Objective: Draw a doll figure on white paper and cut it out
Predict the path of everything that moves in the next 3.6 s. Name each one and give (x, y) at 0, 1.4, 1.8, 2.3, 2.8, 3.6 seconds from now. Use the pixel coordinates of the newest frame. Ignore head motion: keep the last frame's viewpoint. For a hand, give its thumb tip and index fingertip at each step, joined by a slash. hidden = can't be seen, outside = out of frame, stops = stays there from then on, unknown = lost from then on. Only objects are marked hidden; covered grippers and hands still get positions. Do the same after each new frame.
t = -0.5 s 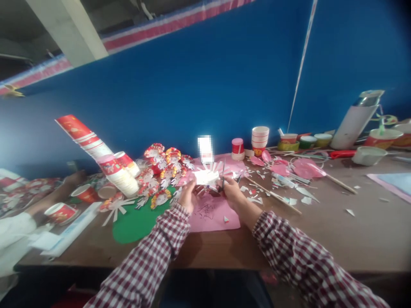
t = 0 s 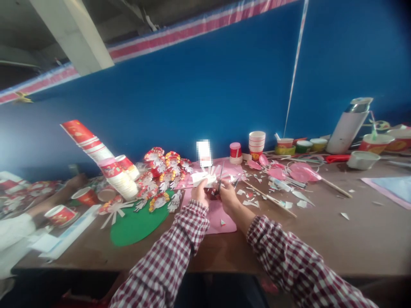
black-handled scissors: hidden (216, 185) (210, 188) (207, 187) stops
left hand: (210, 177)/(210, 178) (201, 183)/(201, 182) (196, 177)/(198, 176) (200, 181)/(200, 180) stops

